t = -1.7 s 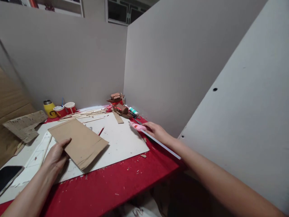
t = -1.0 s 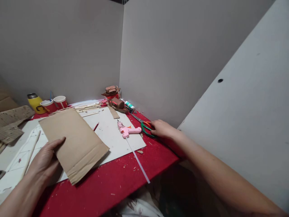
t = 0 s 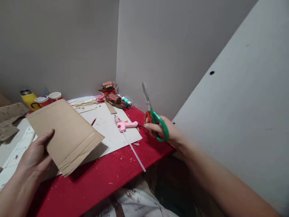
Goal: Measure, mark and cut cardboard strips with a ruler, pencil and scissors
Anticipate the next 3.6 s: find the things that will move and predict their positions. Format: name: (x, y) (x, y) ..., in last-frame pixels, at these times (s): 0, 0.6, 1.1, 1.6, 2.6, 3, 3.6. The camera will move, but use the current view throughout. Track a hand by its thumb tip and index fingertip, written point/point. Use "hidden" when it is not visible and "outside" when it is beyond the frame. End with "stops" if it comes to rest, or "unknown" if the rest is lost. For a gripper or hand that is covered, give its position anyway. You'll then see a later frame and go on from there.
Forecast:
rectangular brown cardboard piece: (66, 136) (67, 138) (66, 135) (61, 132) (84, 152) (84, 141) (44, 88)
green and orange scissors: (152, 116) (131, 122) (150, 119) (131, 147) (121, 107) (116, 95) (105, 87)
pink hot glue gun: (125, 125) (129, 127) (146, 120) (148, 122) stops
left hand: (56, 134)/(57, 128) (58, 134)/(59, 129) (55, 133)/(56, 128) (47, 132)/(47, 128) (72, 150)/(79, 139) (57, 136)/(67, 131) (83, 95)/(85, 98)
right hand: (142, 123)/(144, 124) (137, 126)/(134, 121) (149, 125)/(148, 118) (137, 154)/(133, 149) (105, 113)/(110, 117) (101, 106)/(104, 101) (85, 89)/(94, 90)

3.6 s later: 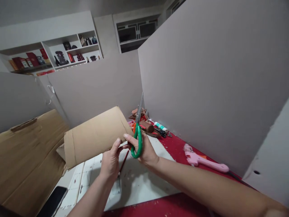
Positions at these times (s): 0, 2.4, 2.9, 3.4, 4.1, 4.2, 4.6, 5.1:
green and orange scissors: (137, 128) (138, 156) (139, 158) (138, 159) (140, 161) (141, 161) (140, 161) (138, 159)
right hand: (122, 136)/(128, 131) (135, 160)/(135, 169) (136, 162)/(133, 165) (134, 164)/(136, 174) (135, 165)/(135, 172) (135, 166)/(134, 172) (135, 165)/(138, 178) (134, 162)/(137, 174)

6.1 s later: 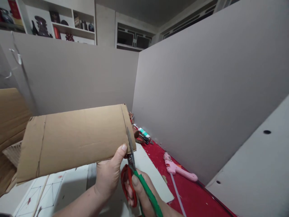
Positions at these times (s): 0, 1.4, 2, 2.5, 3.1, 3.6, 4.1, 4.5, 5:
rectangular brown cardboard piece: (77, 140) (70, 191) (63, 195) (66, 198) (64, 202) (62, 204) (61, 205) (60, 207) (60, 214)
green and orange scissors: (134, 171) (126, 190) (124, 191) (127, 192) (126, 193) (126, 198) (125, 199) (126, 194) (125, 194)
left hand: (123, 144)/(121, 146) (90, 156)/(88, 152) (88, 157)/(88, 151) (89, 161)/(89, 155) (91, 164)/(90, 158) (89, 166)/(91, 157) (89, 162)/(88, 162) (94, 155)/(93, 156) (96, 158)/(94, 161)
right hand: (131, 176)/(128, 192) (122, 198)/(130, 211) (121, 201)/(131, 212) (124, 199)/(127, 214) (122, 201)/(126, 213) (122, 206)/outside (120, 209)/outside (123, 203)/(130, 212) (121, 203)/(125, 214)

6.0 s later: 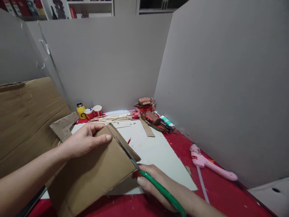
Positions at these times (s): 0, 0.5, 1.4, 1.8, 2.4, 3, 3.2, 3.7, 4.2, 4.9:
rectangular brown cardboard piece: (92, 171) (89, 172) (91, 173) (92, 173) (91, 174) (90, 179) (89, 178) (91, 180) (90, 180) (92, 185)
left hand: (115, 139)/(117, 136) (115, 140)/(113, 140) (116, 137)/(120, 135) (116, 137)/(119, 136) (115, 138)/(117, 140) (113, 133)/(112, 143) (114, 135)/(112, 145) (118, 138)/(116, 149) (116, 138)/(113, 148) (118, 143)/(113, 154)
right hand: (137, 177)/(138, 186) (136, 179)/(136, 186) (136, 180)/(144, 191) (137, 181)/(146, 192) (136, 180)/(144, 192) (144, 179)/(150, 190) (138, 178)/(144, 186) (137, 177)/(147, 190) (137, 179)/(148, 192) (138, 182)/(149, 191)

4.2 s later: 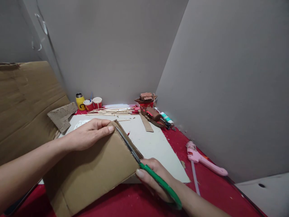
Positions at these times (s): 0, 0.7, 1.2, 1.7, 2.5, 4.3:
rectangular brown cardboard piece: (90, 169) (92, 174) (94, 178) (95, 179) (121, 149) (141, 133)
green and orange scissors: (143, 166) (145, 167) (146, 166) (143, 162) (157, 147) (175, 143)
left hand: (119, 129)/(113, 139) (120, 134)/(114, 145) (123, 136)/(114, 148) (121, 138)/(114, 149) (98, 104)/(99, 108) (57, 127)/(67, 117)
right hand: (136, 170)/(146, 182) (138, 173)/(147, 181) (139, 173)/(146, 181) (140, 168)/(146, 178) (148, 150)/(140, 150) (159, 145)/(151, 139)

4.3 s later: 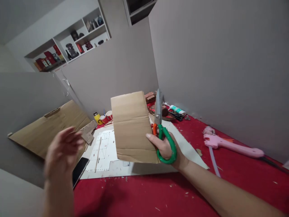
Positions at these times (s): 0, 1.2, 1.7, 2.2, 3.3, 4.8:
rectangular brown cardboard piece: (133, 128) (136, 161) (133, 163) (130, 173) (123, 126) (127, 137)
green and orange scissors: (160, 130) (163, 130) (159, 132) (151, 137) (159, 126) hidden
left hand: (80, 131)/(84, 127) (123, 135)/(128, 135) (123, 135)/(127, 134) (126, 136)/(126, 134) (121, 130)/(122, 127) (135, 146)/(139, 148)
right hand: (146, 134)/(143, 132) (147, 134)/(146, 135) (143, 139)/(141, 140) (140, 145)/(138, 141) (149, 123)/(151, 130) unknown

